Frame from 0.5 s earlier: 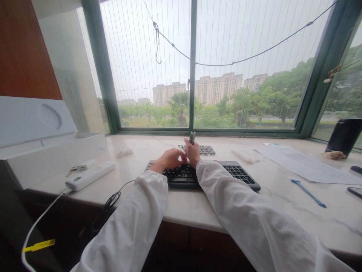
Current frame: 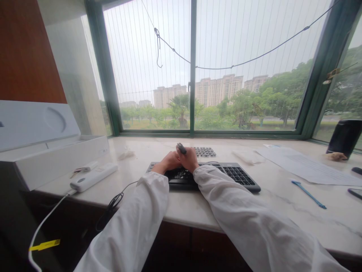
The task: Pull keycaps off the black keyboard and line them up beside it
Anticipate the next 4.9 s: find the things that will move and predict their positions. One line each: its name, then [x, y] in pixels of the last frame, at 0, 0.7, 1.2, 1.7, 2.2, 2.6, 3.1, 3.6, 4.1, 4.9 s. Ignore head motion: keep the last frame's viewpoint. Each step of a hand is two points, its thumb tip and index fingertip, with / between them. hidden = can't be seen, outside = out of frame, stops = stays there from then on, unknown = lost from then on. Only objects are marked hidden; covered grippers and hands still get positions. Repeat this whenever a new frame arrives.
dark pen-shaped prying tool: [182, 150] [182, 152] [196, 141] [193, 148] [191, 149] [194, 152] [195, 155] [195, 156] [196, 156] [192, 151]
small black keycap: hidden hidden [187, 156] [185, 151] [187, 154] [175, 153] [174, 147] [175, 147] [177, 148] hidden
left hand: [184, 163]/[182, 163] [183, 161]/[183, 162] [188, 158]/[188, 158] [185, 152]/[185, 151] [187, 156]/[186, 153] [178, 154]/[176, 153] [176, 147]/[175, 147] [177, 147]/[175, 146] [178, 149]/[176, 147] [187, 159]/[185, 158]
right hand: [177, 149]/[180, 157] [175, 152]/[177, 160] [191, 139]/[191, 149] [186, 152]/[188, 154] [186, 154]/[187, 155] [197, 156]/[198, 156] [198, 161]/[198, 159] [199, 161]/[199, 159] [199, 161]/[199, 158] [193, 154]/[195, 154]

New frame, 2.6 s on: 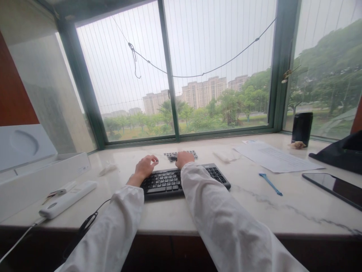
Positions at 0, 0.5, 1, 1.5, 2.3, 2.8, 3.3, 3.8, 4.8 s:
dark pen-shaped prying tool: [175, 158] [176, 161] [176, 162] [177, 162] [172, 157] [181, 151] [179, 151] [178, 151] [176, 152]
small black keycap: [156, 162] [158, 155] [160, 154] [162, 155] hidden hidden hidden hidden hidden
left hand: [158, 162]/[158, 161] [160, 155]/[158, 155] [162, 154]/[161, 154] [164, 156]/[162, 154] [166, 166]/[165, 166] [164, 173]/[164, 171] stops
right hand: [178, 162]/[179, 162] [179, 166]/[180, 164] [180, 167]/[180, 164] [180, 167]/[180, 163] [173, 160]/[176, 160] [175, 147]/[176, 154] [173, 148]/[174, 155] stops

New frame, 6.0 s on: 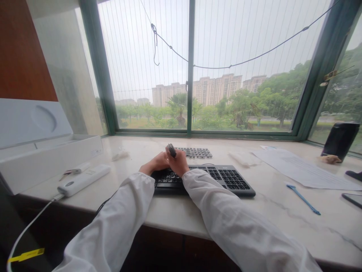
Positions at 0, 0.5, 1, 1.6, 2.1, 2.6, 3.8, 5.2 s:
dark pen-shaped prying tool: [173, 152] [180, 149] [180, 152] [182, 148] [176, 158] [182, 158] [183, 159] [191, 148]
small black keycap: hidden [176, 156] [173, 153] [175, 153] [165, 151] [167, 149] [172, 148] [170, 148]
left hand: [174, 164]/[174, 163] [177, 157]/[175, 157] [175, 155]/[175, 154] [176, 155]/[177, 153] [165, 151]/[164, 150] [168, 150]/[166, 148] [172, 150]/[171, 148] [173, 166]/[176, 168]
right hand: [168, 150]/[169, 159] [177, 149]/[180, 154] [176, 155]/[180, 157] [177, 151]/[179, 157] [182, 162]/[182, 160] [187, 163]/[186, 159] [188, 163]/[187, 160] [187, 141]/[186, 152]

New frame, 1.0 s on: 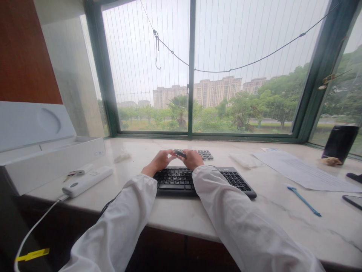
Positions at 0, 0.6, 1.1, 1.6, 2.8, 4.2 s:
dark pen-shaped prying tool: [182, 154] [184, 150] [178, 160] [184, 160] [185, 161] [193, 150]
small black keycap: [175, 155] [177, 155] [167, 153] [169, 151] [173, 150] [172, 150]
left hand: [177, 157]/[177, 156] [178, 157]/[179, 155] [168, 153]/[166, 151] [170, 152]/[168, 150] [174, 152]/[172, 150] [175, 168]/[178, 170]
right hand: [178, 157]/[182, 159] [179, 153]/[181, 159] [183, 164]/[183, 162] [189, 165]/[188, 161] [189, 165]/[189, 162] [189, 143]/[187, 153]

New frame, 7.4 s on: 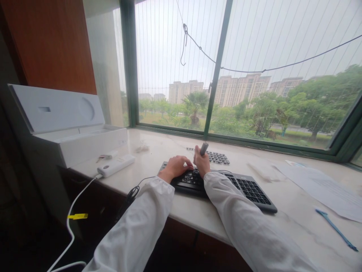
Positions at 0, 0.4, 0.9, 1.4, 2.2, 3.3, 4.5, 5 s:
dark pen-shaped prying tool: [203, 150] [209, 151] [210, 151] [210, 152] [208, 151] [179, 161] [193, 154] [196, 159]
left hand: [192, 168]/[192, 168] [192, 167]/[192, 169] [192, 168]/[192, 168] [192, 168]/[192, 168] [191, 167]/[192, 169] [181, 166]/[181, 166] [189, 160]/[190, 158] [187, 157]/[186, 156]
right hand: [196, 146]/[197, 156] [202, 145]/[202, 156] [204, 145]/[204, 156] [204, 145]/[204, 156] [202, 146]/[203, 156] [178, 161]/[178, 163] [189, 157]/[191, 162] [201, 163]/[200, 161]

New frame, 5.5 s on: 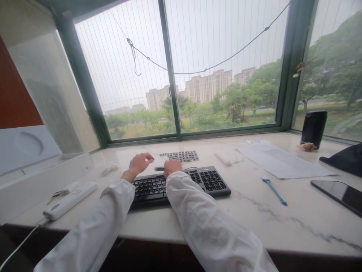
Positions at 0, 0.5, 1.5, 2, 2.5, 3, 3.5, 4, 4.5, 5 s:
dark pen-shaped prying tool: [162, 168] [159, 171] [159, 171] [159, 171] [159, 170] [159, 171] [158, 170] [161, 156] [165, 158] [165, 159]
small black keycap: [153, 160] [157, 155] [158, 155] [158, 155] [158, 155] [160, 155] [160, 155] hidden hidden hidden
left hand: [153, 161]/[152, 160] [156, 156]/[155, 155] [158, 157]/[157, 155] [157, 157]/[157, 154] [157, 157]/[157, 155] [158, 157]/[158, 154] [163, 145]/[162, 142] [154, 179]/[154, 172] [154, 180]/[150, 174] [153, 180]/[151, 174]
right hand: [166, 172]/[165, 168] [163, 172]/[163, 169] [164, 172]/[163, 170] [163, 174]/[164, 170] [163, 173]/[164, 170] [163, 172]/[164, 170] [164, 173]/[164, 170] [162, 156]/[161, 162] [159, 151]/[158, 158] [160, 150]/[159, 157]

